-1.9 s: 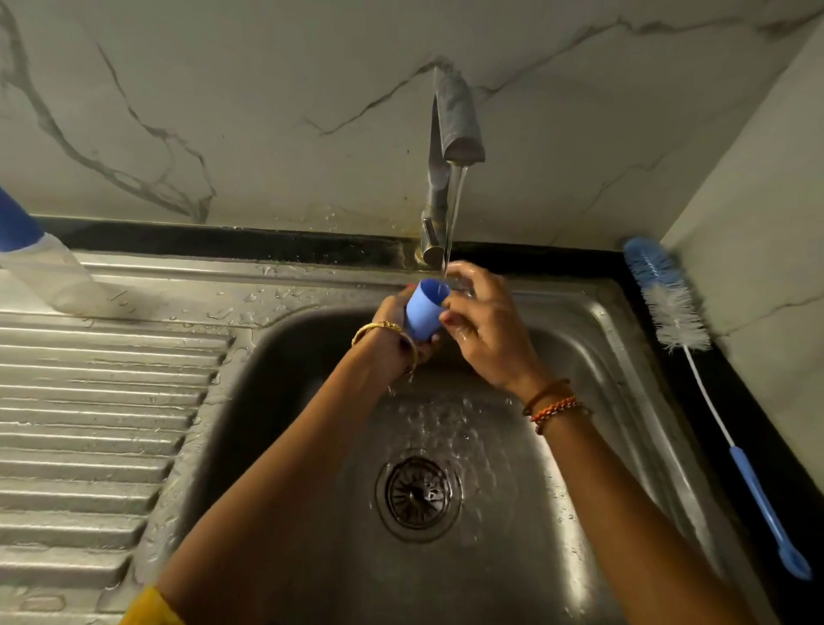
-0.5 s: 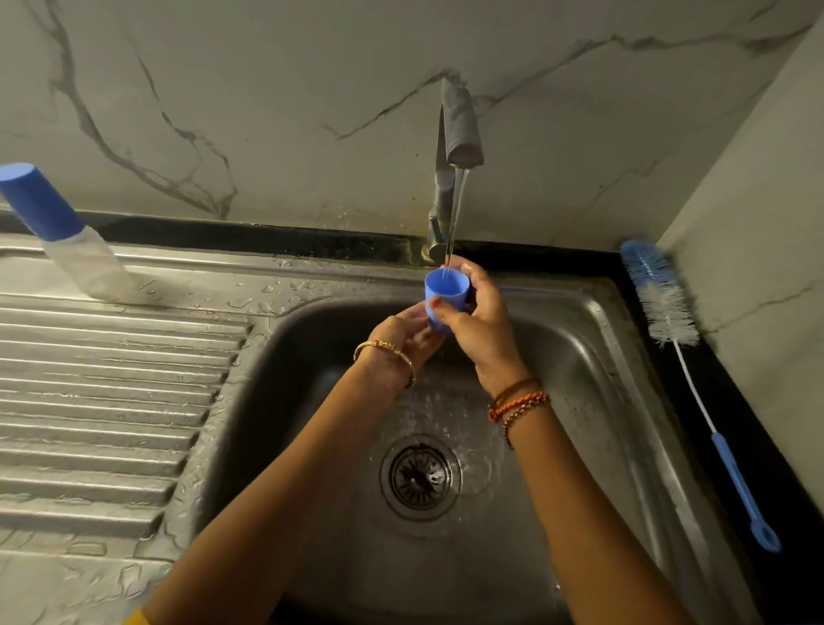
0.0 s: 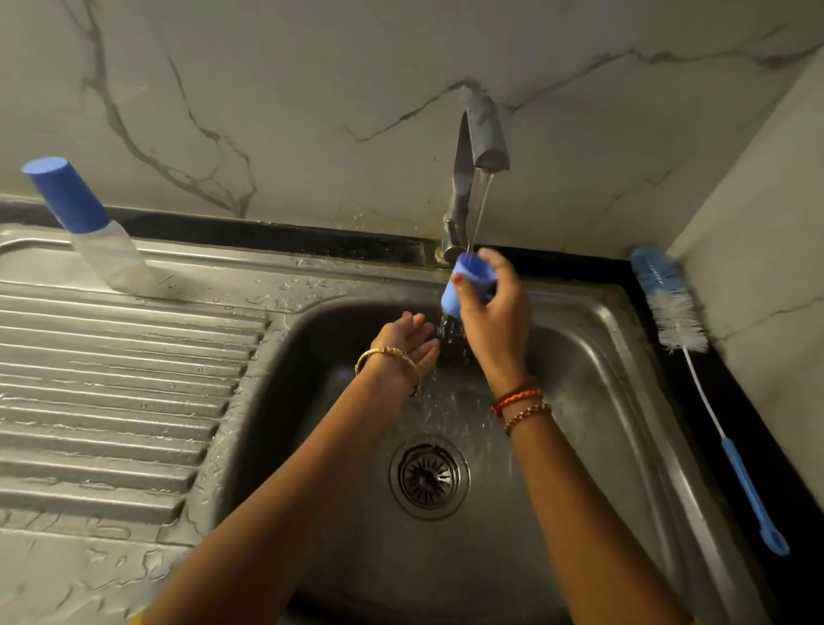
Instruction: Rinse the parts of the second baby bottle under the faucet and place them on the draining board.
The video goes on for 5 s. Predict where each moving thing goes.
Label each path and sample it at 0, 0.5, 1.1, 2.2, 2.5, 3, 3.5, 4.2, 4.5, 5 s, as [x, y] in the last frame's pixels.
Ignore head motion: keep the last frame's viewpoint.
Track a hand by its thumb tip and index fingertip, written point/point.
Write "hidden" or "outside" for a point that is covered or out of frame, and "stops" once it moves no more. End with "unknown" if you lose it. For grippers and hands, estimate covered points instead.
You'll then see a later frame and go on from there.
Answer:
blue bottle cap: [466, 283] [475, 305] [456, 306] [466, 438] [341, 364] outside outside outside outside outside
left hand: [417, 315]/[433, 316] [475, 278]/[472, 256] [431, 335]/[439, 322] [393, 436]/[404, 422] [298, 354]/[307, 346] outside outside outside outside [128, 397]/[151, 381]
right hand: [453, 274]/[475, 252] [469, 288]/[451, 296] [436, 303]/[465, 274] [458, 460]/[465, 422] [322, 383]/[337, 335] outside outside outside outside [188, 400]/[176, 403]

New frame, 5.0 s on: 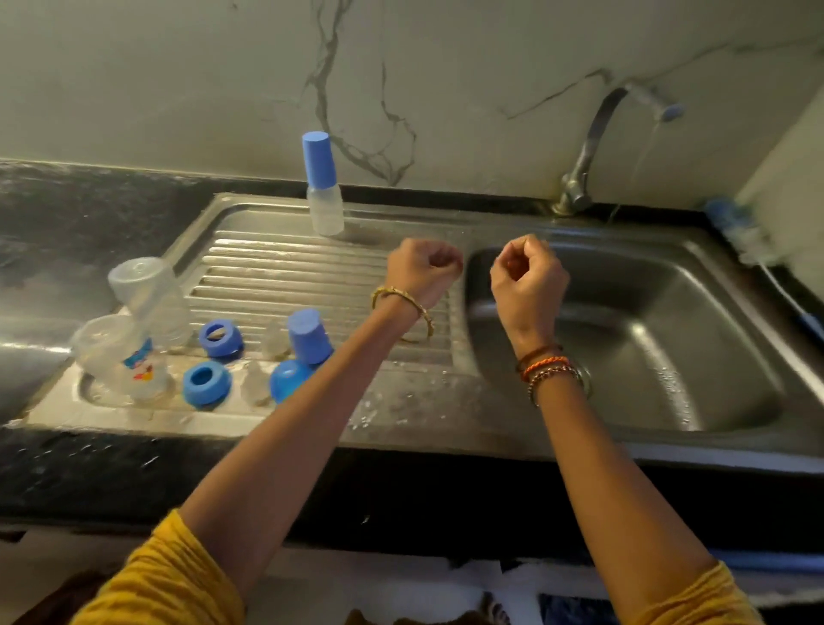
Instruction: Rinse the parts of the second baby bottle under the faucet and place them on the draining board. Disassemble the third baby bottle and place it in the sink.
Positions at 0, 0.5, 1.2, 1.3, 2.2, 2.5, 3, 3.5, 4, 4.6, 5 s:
clear baby bottle: [326, 210] [326, 210] [326, 210] [326, 210] [326, 210] [325, 206] [349, 196] [555, 313] [573, 323] [530, 312] [552, 333]
blue bottle cap: [318, 156] [318, 156] [318, 156] [318, 156] [318, 156] [318, 156] [367, 147] [608, 338] [634, 325] [637, 323] [630, 397]
blue screw ring: [322, 182] [322, 182] [322, 182] [322, 182] [322, 182] [322, 182] [359, 174] [581, 328] [605, 327] [559, 312] [582, 336]
clear bottle nipple: hidden hidden hidden hidden hidden hidden hidden hidden hidden [580, 311] [606, 338]
left hand: [457, 265]/[461, 259] [571, 316]/[581, 306] [571, 265]/[577, 259] [571, 268]/[577, 262] [412, 198]/[367, 189] [352, 204]/[298, 202] [370, 198]/[324, 179] [555, 295]/[561, 286] [573, 327]/[575, 303] [532, 319]/[525, 289] [555, 340]/[552, 307]
right hand: [500, 263]/[499, 263] [608, 308]/[604, 310] [575, 184]/[583, 203] [578, 183]/[580, 210] [432, 199]/[432, 176] [325, 152]/[343, 121] [368, 126]/[374, 116] [577, 359]/[563, 340] [606, 334]/[613, 324] [607, 332]/[620, 331] [619, 401]/[615, 373]

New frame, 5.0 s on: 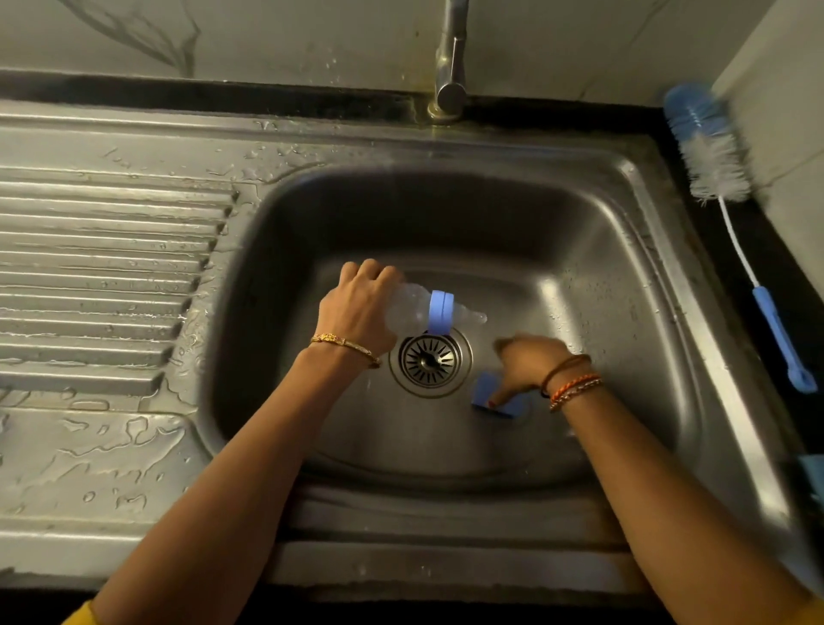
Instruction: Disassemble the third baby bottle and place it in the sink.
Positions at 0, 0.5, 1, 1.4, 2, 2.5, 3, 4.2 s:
clear baby bottle: [399, 308] [430, 311] [432, 333] [442, 265] [436, 301] [388, 331] [380, 423] [380, 423]
blue screw ring: [440, 312] [460, 340] [467, 321] [491, 296] [493, 306] [467, 298] [444, 302] [449, 245]
clear bottle nipple: [469, 317] hidden hidden hidden hidden [479, 325] [454, 329] [451, 251]
left hand: [395, 321]/[396, 270] [422, 298]/[442, 280] [428, 371]/[420, 338] [429, 262]/[419, 213] [434, 329]/[435, 270] [382, 332]/[362, 325] [349, 382]/[385, 345] [434, 236]/[451, 238]
right hand: [483, 400]/[495, 356] [425, 365]/[421, 357] [467, 321]/[466, 306] [450, 328]/[459, 306] [462, 334]/[476, 306] [450, 299]/[455, 297] [438, 299]/[448, 286] [446, 241]/[449, 227]

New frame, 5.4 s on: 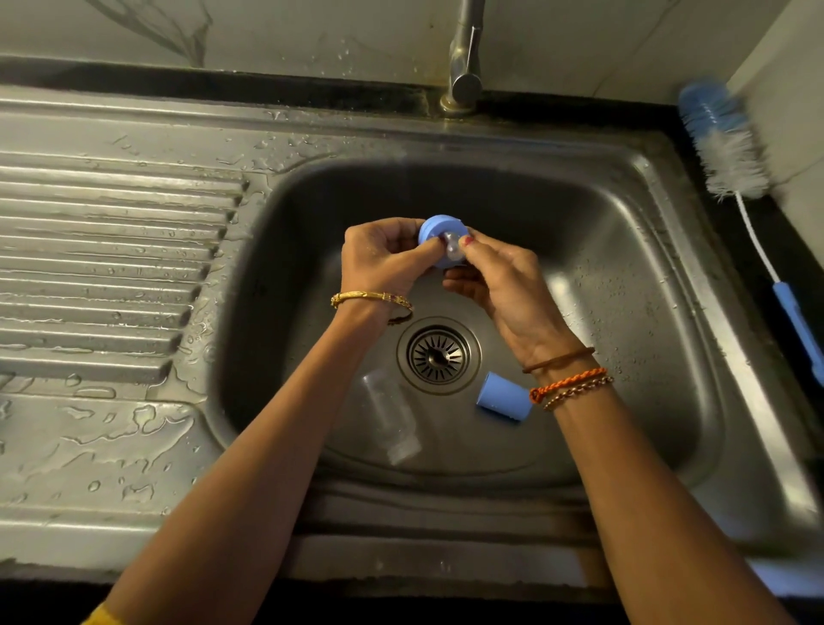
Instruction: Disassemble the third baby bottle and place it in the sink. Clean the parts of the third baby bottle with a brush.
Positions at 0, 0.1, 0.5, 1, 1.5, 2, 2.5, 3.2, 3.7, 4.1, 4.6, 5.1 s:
clear baby bottle: [390, 416] [390, 416] [390, 416] [390, 416] [390, 416] [390, 416] [390, 416] [390, 416] [390, 416] [405, 425] [475, 316] [388, 201]
blue screw ring: [443, 240] [452, 238] [477, 242] [439, 241] [460, 264] [490, 286] [497, 345] stops
clear bottle nipple: [452, 246] [460, 244] [484, 262] [448, 258] [486, 305] [411, 318] hidden hidden [495, 451] stops
blue and white bottle brush: [753, 236] [753, 236] [753, 236] [753, 236] [753, 236] [753, 236] [753, 236] [753, 236] [753, 236] [756, 241] [774, 205] [769, 98]
left hand: [450, 244]/[443, 226] [454, 243]/[448, 220] [471, 254]/[481, 222] [448, 243]/[451, 229] [454, 246]/[464, 242] [397, 253]/[396, 252] [363, 306]/[373, 305] [393, 330]/[400, 305] [409, 426]/[439, 398] [380, 449]/[422, 406] [485, 337]/[475, 286] [408, 214]/[354, 187]
right hand: [460, 237]/[442, 227] [464, 237]/[453, 223] [476, 243]/[473, 223] [467, 236]/[446, 228] [474, 247]/[462, 253] [489, 273]/[485, 258] [494, 353]/[503, 347] [505, 330]/[501, 311] [595, 286]/[619, 243] [738, 313]/[761, 286] [793, 312]/[803, 280] [711, 238]/[680, 253]

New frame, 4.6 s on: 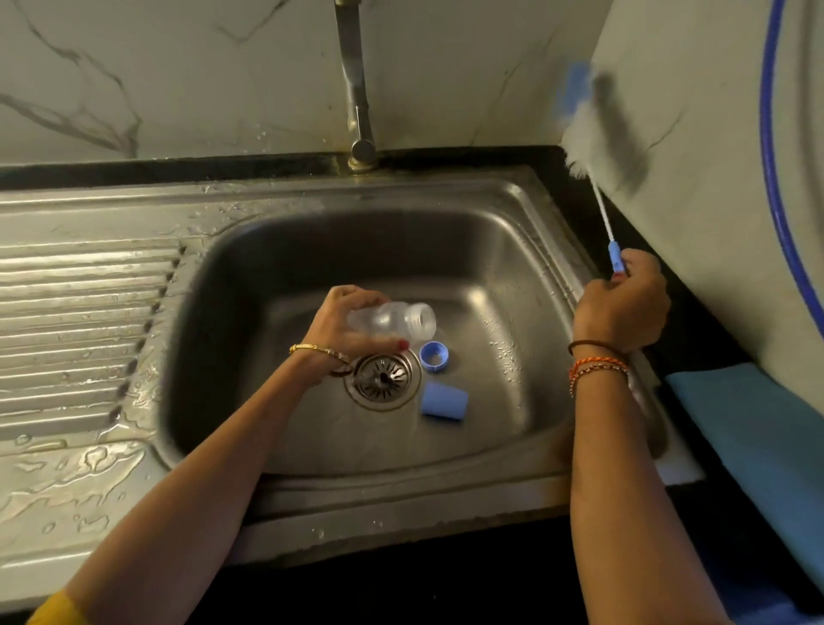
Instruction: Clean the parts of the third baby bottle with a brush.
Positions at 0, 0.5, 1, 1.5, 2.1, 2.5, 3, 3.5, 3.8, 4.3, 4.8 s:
clear baby bottle: [388, 322] [300, 241] [232, 234] [135, 243] [129, 241] [108, 252] [151, 233] [133, 201] [154, 230] [142, 213] [156, 211]
blue and white bottle brush: [601, 206] [560, 134] [420, 209] [408, 252] [387, 282] [405, 272] [374, 281] [351, 297] [352, 271] [348, 298] [359, 278]
left hand: [406, 342]/[393, 303] [322, 250]/[276, 236] [251, 239]/[199, 238] [175, 241]/[101, 246] [129, 223]/[106, 255] [79, 233]/[83, 274] [169, 225]/[128, 235] [142, 190]/[179, 189] [153, 201]/[142, 224] [166, 196]/[176, 197] [157, 201]/[191, 202]
right hand: [625, 280]/[628, 255] [546, 233]/[525, 247] [478, 258]/[470, 247] [459, 257]/[476, 284] [440, 270]/[462, 288] [457, 261]/[474, 278] [431, 269]/[460, 287] [392, 306]/[416, 348] [420, 295]/[426, 290] [405, 315]/[417, 326] [423, 285]/[426, 318]

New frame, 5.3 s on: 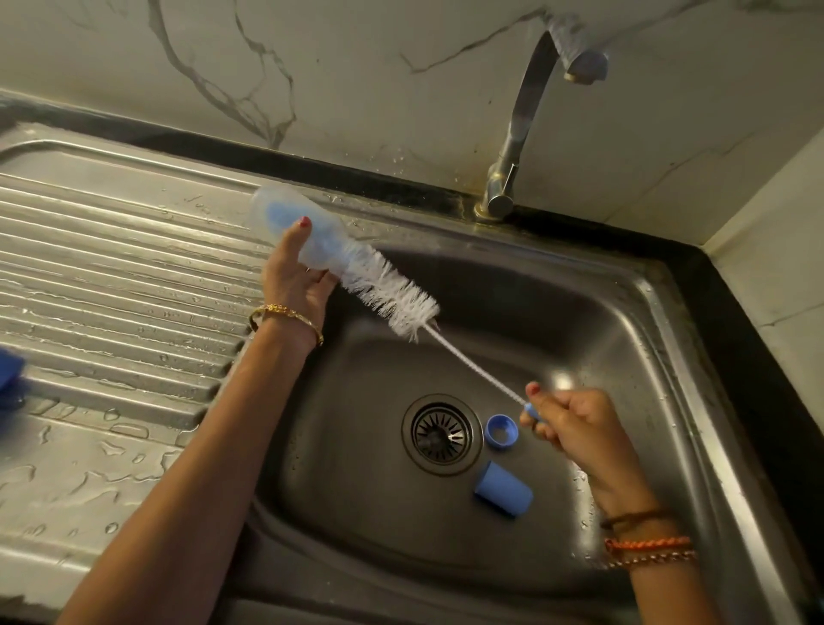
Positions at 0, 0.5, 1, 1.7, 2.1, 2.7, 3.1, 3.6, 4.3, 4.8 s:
clear baby bottle: [304, 229] [293, 244] [296, 250] [294, 242] [300, 250] [309, 256] [318, 243] [328, 233] [440, 316] [462, 347]
blue and white bottle brush: [451, 348] [442, 343] [450, 336] [455, 338] [460, 336] [467, 336] [515, 358] [561, 360] [725, 380] [732, 381]
left hand: [321, 219]/[315, 220] [323, 216]/[331, 229] [321, 232]/[323, 219] [311, 225]/[325, 213] [331, 235]/[329, 222] [335, 248]/[329, 226] [331, 234]/[315, 232] [332, 216]/[269, 218] [454, 301]/[409, 288] [466, 316]/[466, 329]
right hand: [523, 376]/[516, 414] [512, 377]/[513, 426] [521, 376]/[514, 402] [530, 371]/[519, 417] [531, 377]/[533, 401] [543, 371]/[529, 390] [569, 383]/[592, 438] [617, 390]/[657, 452] [758, 446]/[730, 449] [766, 446]/[774, 422]

